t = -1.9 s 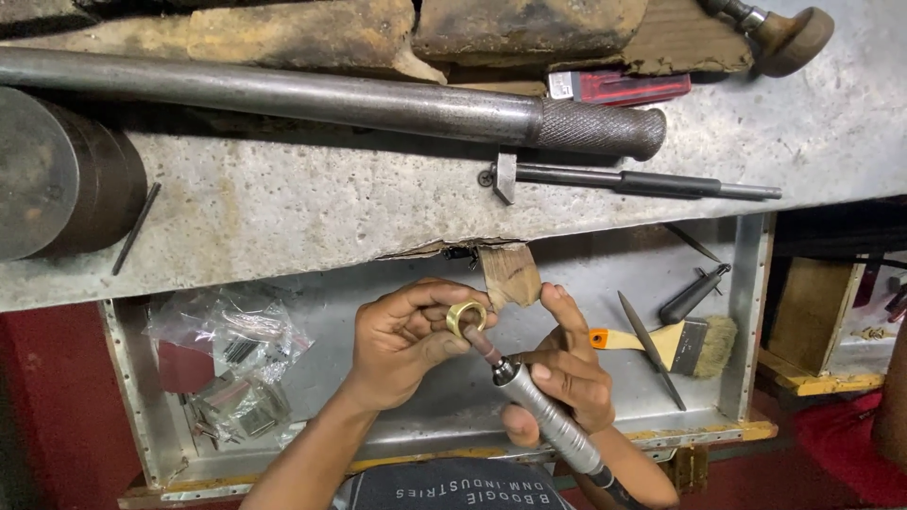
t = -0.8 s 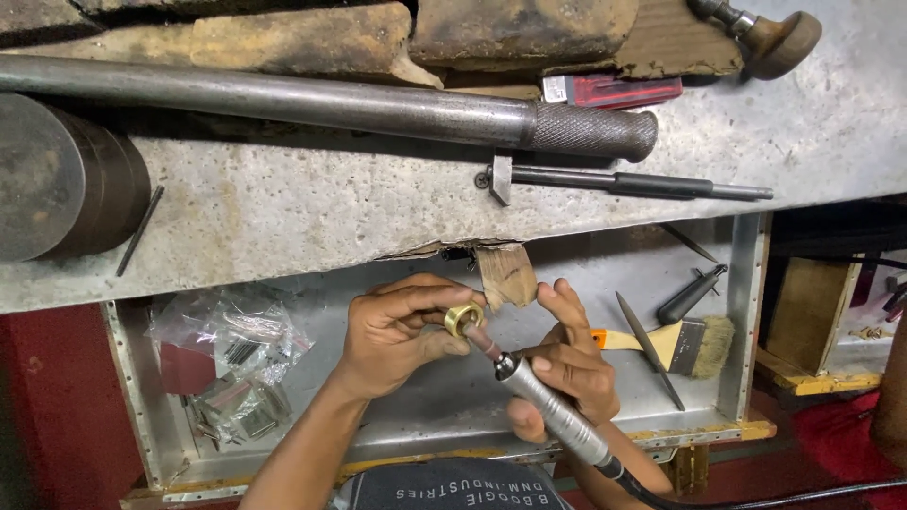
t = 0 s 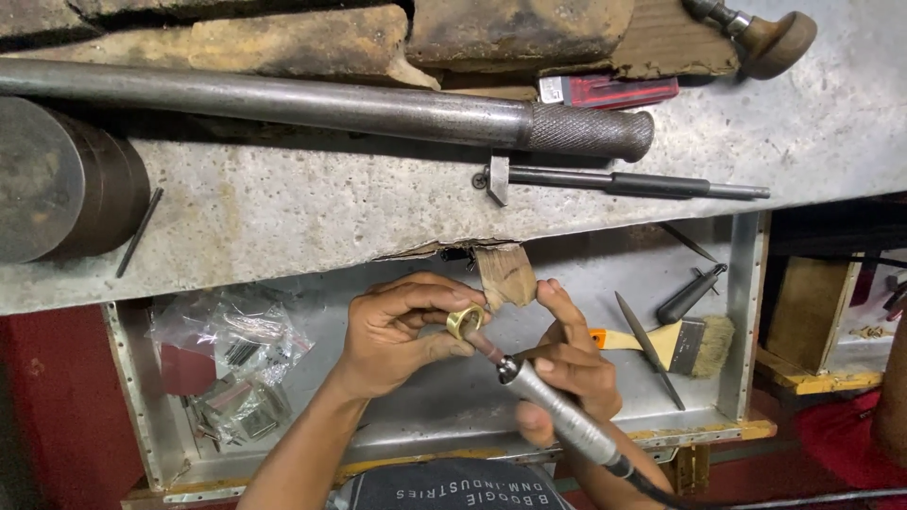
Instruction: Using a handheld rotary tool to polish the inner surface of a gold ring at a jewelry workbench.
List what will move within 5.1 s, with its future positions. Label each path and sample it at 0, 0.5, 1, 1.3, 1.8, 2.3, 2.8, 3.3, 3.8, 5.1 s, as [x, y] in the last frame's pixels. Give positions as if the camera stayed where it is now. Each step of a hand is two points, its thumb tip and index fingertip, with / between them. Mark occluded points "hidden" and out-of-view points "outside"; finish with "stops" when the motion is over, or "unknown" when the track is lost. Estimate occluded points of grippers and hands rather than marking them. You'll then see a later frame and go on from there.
silver rotary tool handpiece: [560, 414] [560, 406] [578, 399] [584, 399] [555, 408] [571, 403] [552, 402] [565, 404] [546, 410] [556, 404]
right hand: [530, 419]/[537, 362] [531, 402]/[534, 358] [554, 393]/[556, 364] [567, 391]/[571, 358] [524, 418]/[535, 354] [542, 408]/[554, 358] [516, 414]/[533, 353] [530, 405]/[545, 361] [518, 421]/[527, 360] [528, 404]/[540, 353]

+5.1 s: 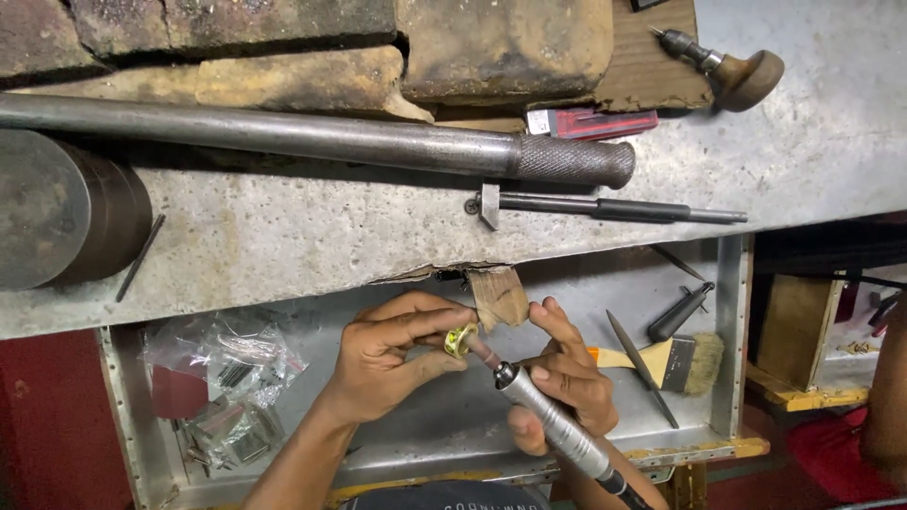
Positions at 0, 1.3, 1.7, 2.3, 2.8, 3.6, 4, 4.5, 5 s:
silver rotary tool handpiece: [550, 422] [568, 419] [552, 416] [558, 424] [545, 421] [564, 417] [547, 420] [556, 409] [558, 414]
right hand: [522, 422]/[534, 370] [535, 428]/[550, 380] [516, 426]/[534, 370] [522, 428]/[533, 383] [512, 426]/[532, 374] [535, 421]/[555, 378] [512, 426]/[530, 369] [519, 419]/[544, 365] [517, 424]/[535, 371]

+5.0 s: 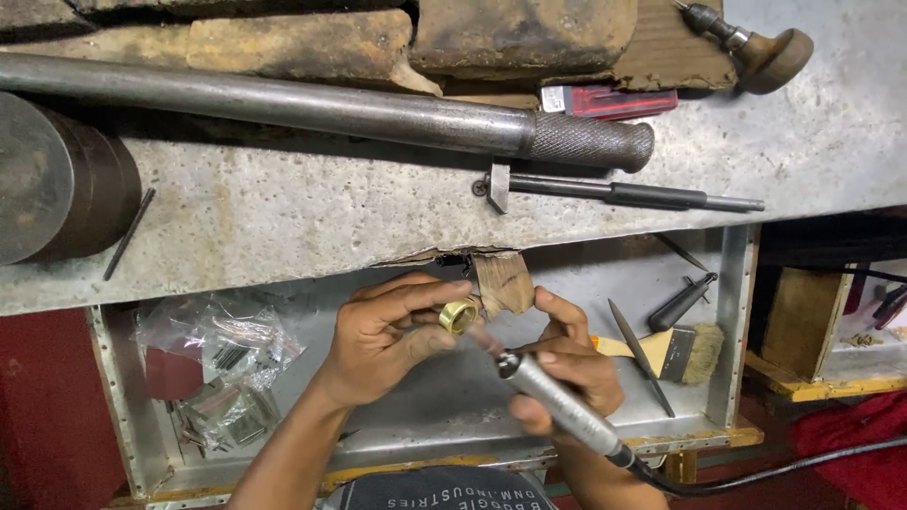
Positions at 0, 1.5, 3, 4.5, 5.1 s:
silver rotary tool handpiece: [560, 405] [572, 407] [558, 409] [539, 416] [542, 416]
left hand: [456, 343]/[465, 289] [456, 357]/[461, 323] [458, 351]/[465, 305] stops
right hand: [519, 414]/[537, 361] [543, 410]/[554, 365] [519, 418]/[536, 361] [504, 424]/[528, 368] [506, 425]/[530, 365]

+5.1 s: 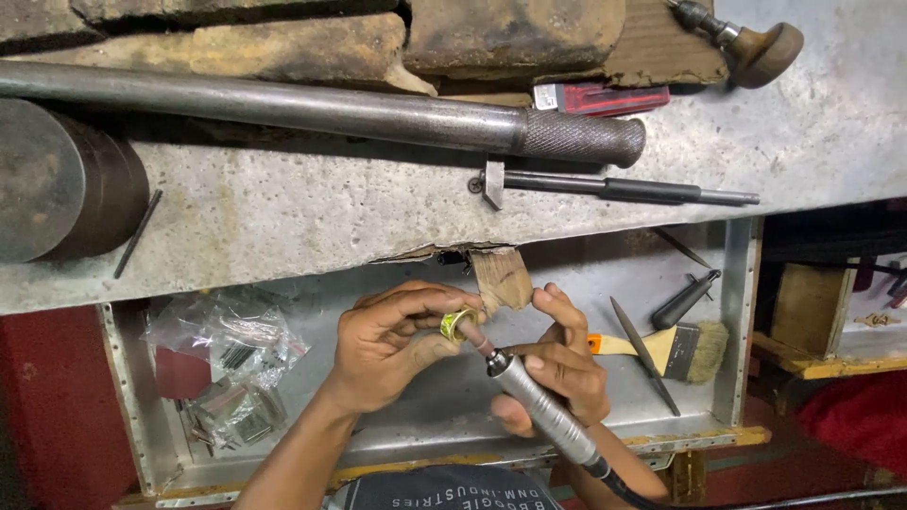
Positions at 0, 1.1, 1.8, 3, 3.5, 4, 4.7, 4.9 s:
silver rotary tool handpiece: [541, 409] [531, 410] [560, 413] [550, 405] [545, 407] [548, 411] [547, 420] [555, 417]
right hand: [506, 419]/[529, 359] [488, 415]/[521, 364] [532, 412]/[543, 365] [517, 400]/[533, 355] [511, 422]/[527, 358] [510, 415]/[530, 366] [517, 430]/[526, 368] [523, 419]/[540, 375]

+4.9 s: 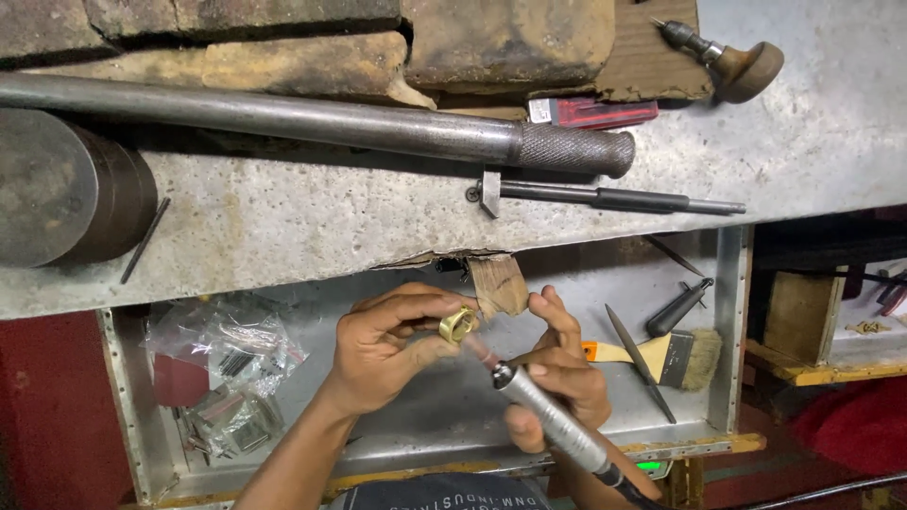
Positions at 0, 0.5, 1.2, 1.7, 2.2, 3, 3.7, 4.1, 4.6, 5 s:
gold ring: [458, 326] [456, 321] [459, 324] [461, 326] [465, 325] [466, 326] [466, 346] [459, 344] [464, 342] [467, 340]
silver rotary tool handpiece: [550, 418] [543, 410] [549, 413] [548, 408] [548, 407] [554, 406] [580, 370] stops
left hand: [456, 347]/[456, 305] [456, 348]/[454, 298] [454, 347]/[462, 301] [455, 354]/[442, 276] [459, 352]/[444, 275] [460, 351]/[445, 274] [465, 369]/[448, 304] [458, 370]/[444, 299] [462, 366]/[449, 301] [463, 364]/[450, 297]
right hand: [518, 420]/[535, 377] [514, 411]/[531, 364] [516, 415]/[527, 363] [519, 387]/[529, 361] [508, 401]/[528, 357] [522, 399]/[534, 357] [559, 372]/[560, 342] [554, 379]/[557, 346] stops

